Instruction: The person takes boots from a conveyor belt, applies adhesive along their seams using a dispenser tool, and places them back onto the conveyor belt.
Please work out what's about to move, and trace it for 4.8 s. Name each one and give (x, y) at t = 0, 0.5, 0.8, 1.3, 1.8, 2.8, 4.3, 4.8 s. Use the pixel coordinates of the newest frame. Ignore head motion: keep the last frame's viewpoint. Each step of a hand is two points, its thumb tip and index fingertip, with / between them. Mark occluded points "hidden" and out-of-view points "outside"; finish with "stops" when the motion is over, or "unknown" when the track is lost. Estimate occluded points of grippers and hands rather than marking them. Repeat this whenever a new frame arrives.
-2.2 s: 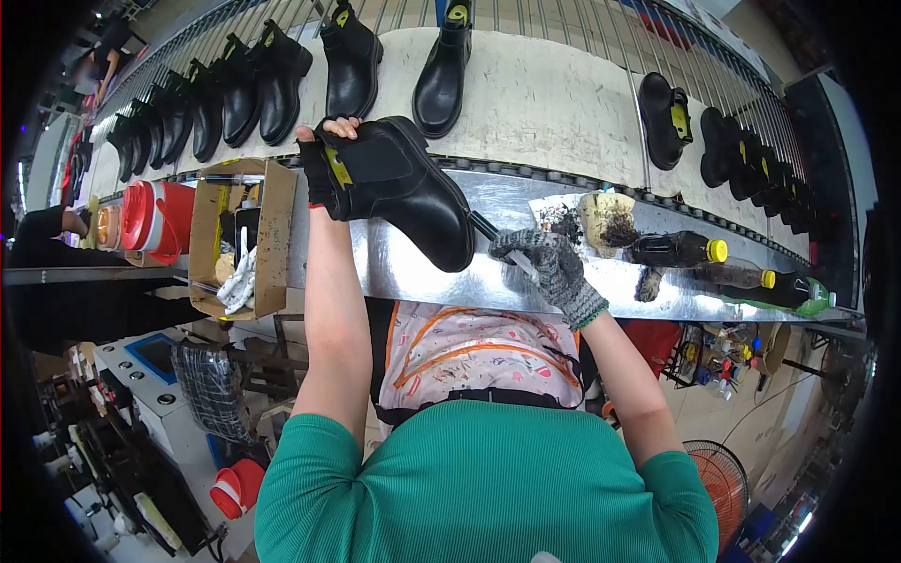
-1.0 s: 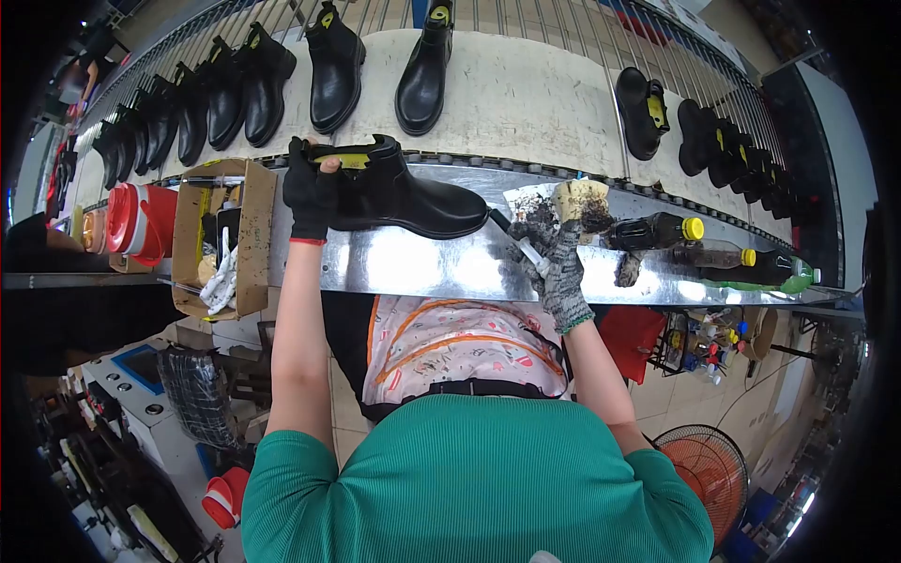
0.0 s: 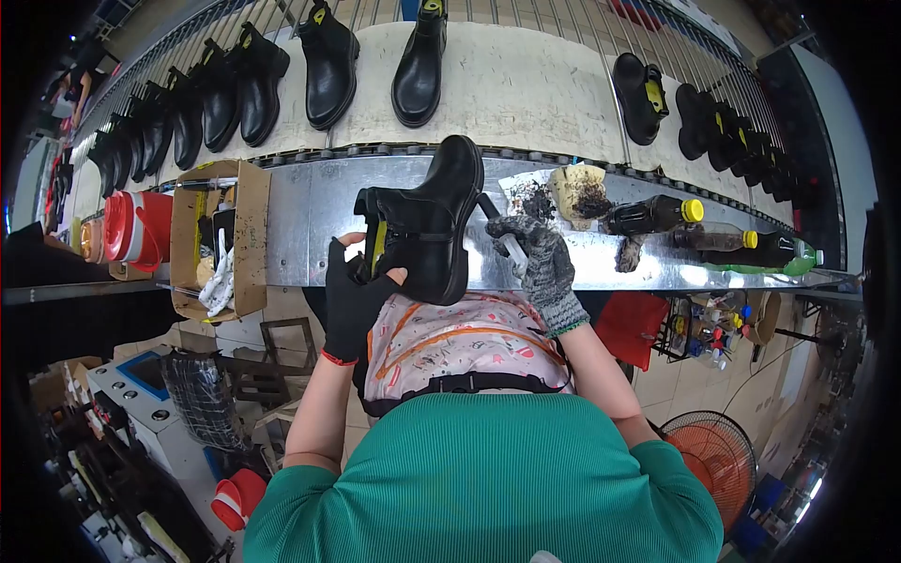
black ankle boot: (429, 225) (435, 230) (441, 226) (443, 213) (393, 204) (424, 215) (452, 179) (434, 114)
syringe-like adhesive dispenser: (503, 231) (513, 267) (528, 289) (540, 313) (606, 257) (539, 170) (548, 116) (592, 228)
left hand: (399, 273)/(370, 241) (427, 303)/(412, 264) (440, 298)/(425, 262) (441, 269)/(434, 243) (339, 222)/(329, 190) (327, 232)/(329, 224) (507, 315)/(511, 244) (402, 236)/(370, 148)
right hand: (525, 228)/(494, 230) (526, 265)/(505, 261) (542, 302)/(533, 302) (552, 331)/(537, 328) (603, 279)/(619, 250) (481, 229)/(514, 193) (470, 197)/(516, 158) (578, 235)/(593, 212)

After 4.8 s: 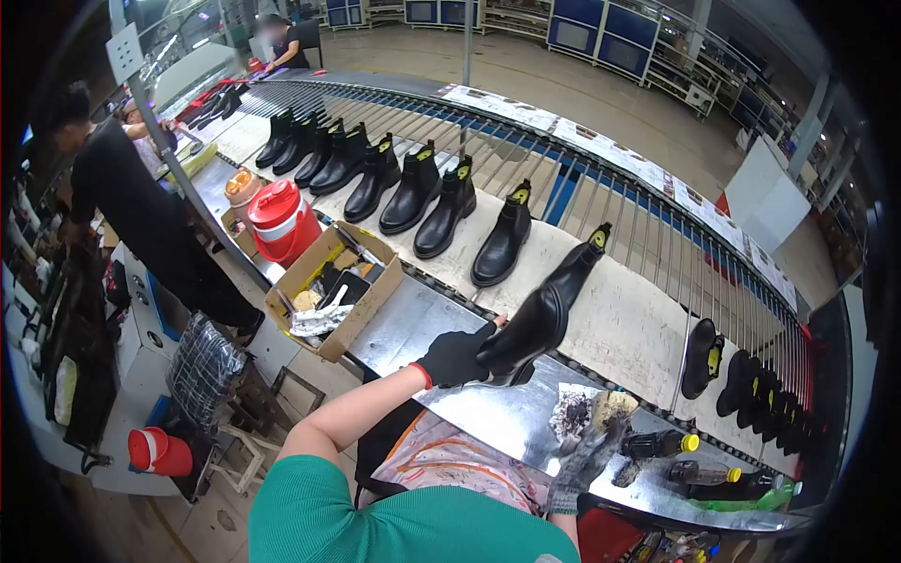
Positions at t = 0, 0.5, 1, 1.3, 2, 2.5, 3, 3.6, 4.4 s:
black ankle boot: (542, 312) (646, 295) (662, 294) (658, 317) stops
black ankle boot: (503, 239) (503, 239) (503, 239) (503, 239) (578, 276) (541, 305) (474, 378) (484, 381) (506, 380)
syringe-like adhesive dispenser: (608, 434) (598, 457) (599, 456) (599, 456) (595, 447) (590, 447) (593, 445) (607, 445) (587, 411)
left hand: (486, 381)/(499, 315) (637, 326)/(641, 282) (670, 331)/(693, 302) (451, 183)/(433, 166) (596, 290)/(580, 246) (559, 307)/(561, 287) (487, 387)/(484, 341) (533, 292)/(537, 336) (505, 314)/(508, 371)
right hand: (596, 435)/(614, 423) (574, 449)/(590, 448) (579, 450)/(599, 448) (584, 446)/(602, 444) (575, 445)/(589, 443) (566, 450)/(582, 445) (573, 445)/(586, 444) (584, 454)/(620, 442) (578, 441)/(583, 413)

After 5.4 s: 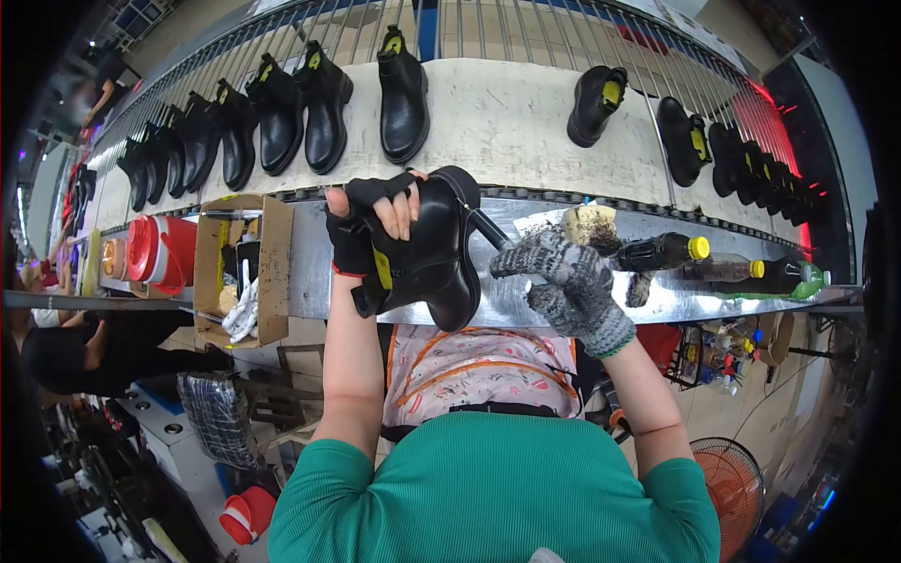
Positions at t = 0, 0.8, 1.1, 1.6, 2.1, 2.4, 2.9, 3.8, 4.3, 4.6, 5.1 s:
black ankle boot: (425, 251) (388, 241) (389, 238) (407, 234) (422, 229) (425, 239) (424, 257) (465, 281) (469, 278) (474, 272) (469, 262)
syringe-like adhesive dispenser: (507, 248) (458, 267) (480, 278) (509, 290) (528, 292) (539, 286) (542, 278) (533, 304) (553, 341) (563, 349) (598, 339)
left hand: (315, 194)/(387, 238) (273, 194)/(330, 213) (275, 191)/(331, 209) (288, 165)/(344, 182) (355, 156)/(352, 153) (358, 180)/(336, 176) (368, 225)/(334, 228) (453, 328)/(446, 304) (460, 317)/(457, 295) (457, 302)/(459, 282) (438, 283)/(451, 280)
right hand: (520, 293)/(501, 264) (472, 285)/(458, 276) (495, 275)/(476, 285) (529, 287)/(505, 291) (586, 270)/(529, 281) (596, 266)/(541, 279) (557, 271)/(542, 272) (538, 321)/(528, 303) (565, 353)/(551, 343) (572, 372)/(562, 358) (610, 367)/(613, 311)

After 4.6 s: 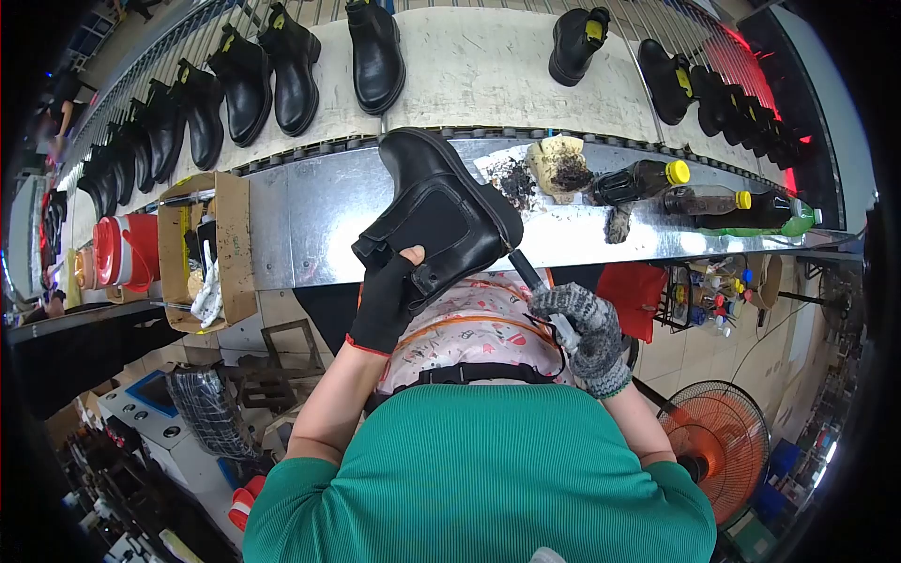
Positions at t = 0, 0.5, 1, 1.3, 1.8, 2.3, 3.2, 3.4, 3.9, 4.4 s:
black ankle boot: (436, 218) (428, 207) (468, 42) (490, 37) (498, 42) stops
black ankle boot: (376, 55) (376, 55) (376, 55) (376, 55) (383, 52) (376, 156) (394, 219) (401, 199) (420, 199) (417, 195)
syringe-like adhesive dispenser: (541, 294) (579, 281) (562, 215) (562, 216) (563, 219) (562, 213) (569, 214) (559, 220) (550, 190) (505, 169)
left hand: (416, 252)/(419, 230) (392, 232)/(408, 228) (467, 35)/(453, 23) (500, 40)/(468, 13) (400, 42)/(369, 38) (390, 146)/(371, 128) (346, 105)/(389, 147) (306, 130)/(383, 159) (298, 184)/(402, 191) (288, 179)/(394, 189)
right hand: (553, 320)/(540, 305) (596, 312)/(593, 248) (566, 218)/(551, 225) (554, 225)/(548, 222) (562, 221)/(550, 224) (570, 217)/(549, 229) (565, 234)/(578, 215) (555, 243)/(556, 234) (568, 240)/(556, 201) (527, 230)/(508, 185)

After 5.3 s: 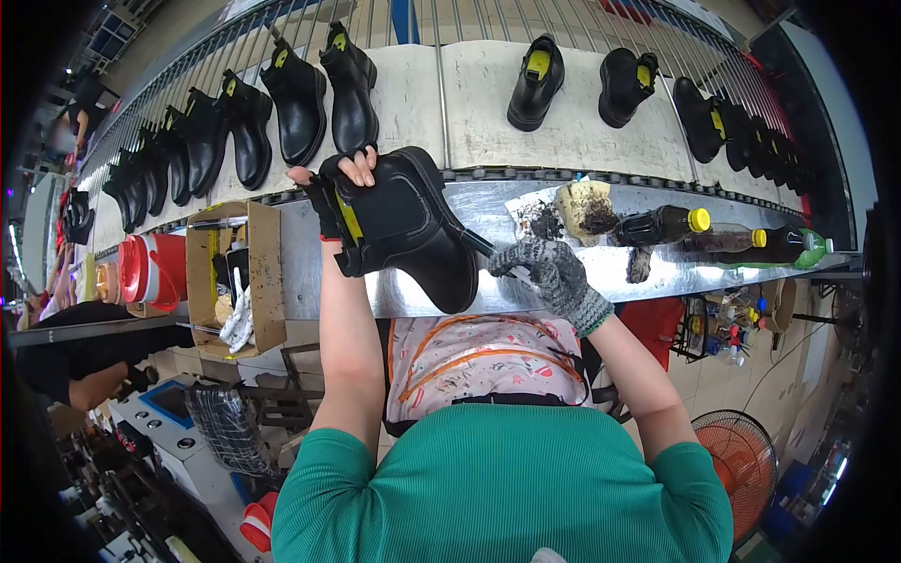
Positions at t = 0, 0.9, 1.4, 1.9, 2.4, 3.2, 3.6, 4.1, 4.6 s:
black ankle boot: (405, 225) (408, 228) (410, 235) (430, 260) (442, 263) (458, 263) (466, 260) (470, 179) (506, 69)
syringe-like adhesive dispenser: (496, 256) (517, 283) (538, 271) (534, 252) (510, 265) (547, 323) (557, 334) (590, 256) (581, 259)
left hand: (282, 177)/(357, 188) (294, 179)/(338, 171) (337, 200)/(325, 194) (386, 276)/(341, 255) (406, 297)/(359, 268) (450, 312)/(449, 295) (443, 291)/(460, 282) (443, 198)/(451, 191) (511, 86)/(495, 84)
right hand: (519, 263)/(497, 266) (570, 261)/(520, 275) (594, 252)/(539, 264) (542, 250)/(528, 249) (516, 272)/(503, 266) (559, 343)/(546, 332) (568, 365)/(552, 350) (583, 279)/(595, 255) (588, 269)/(572, 262)

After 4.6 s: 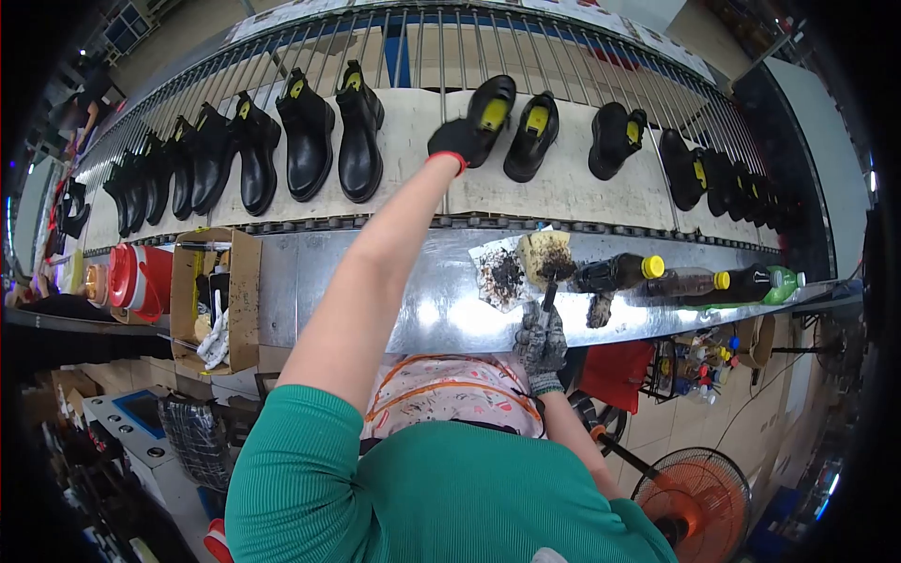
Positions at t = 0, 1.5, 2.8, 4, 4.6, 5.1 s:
black ankle boot: (359, 135) (359, 135) (381, 264) (377, 303) (382, 308) (377, 297)
syringe-like adhesive dispenser: (546, 305) (549, 305) (548, 301) (539, 303) (481, 299) (473, 297)
left hand: (489, 137)/(475, 133) (445, 279)/(439, 254) (389, 316)/(358, 270) (298, 231)/(354, 287) (316, 242)/(374, 300) (299, 234)/(357, 286)
right hand: (553, 315)/(538, 308) (539, 317)/(538, 310) (529, 317)/(529, 316) (543, 329)/(543, 315) (493, 364)/(486, 316) (490, 356)/(465, 315)

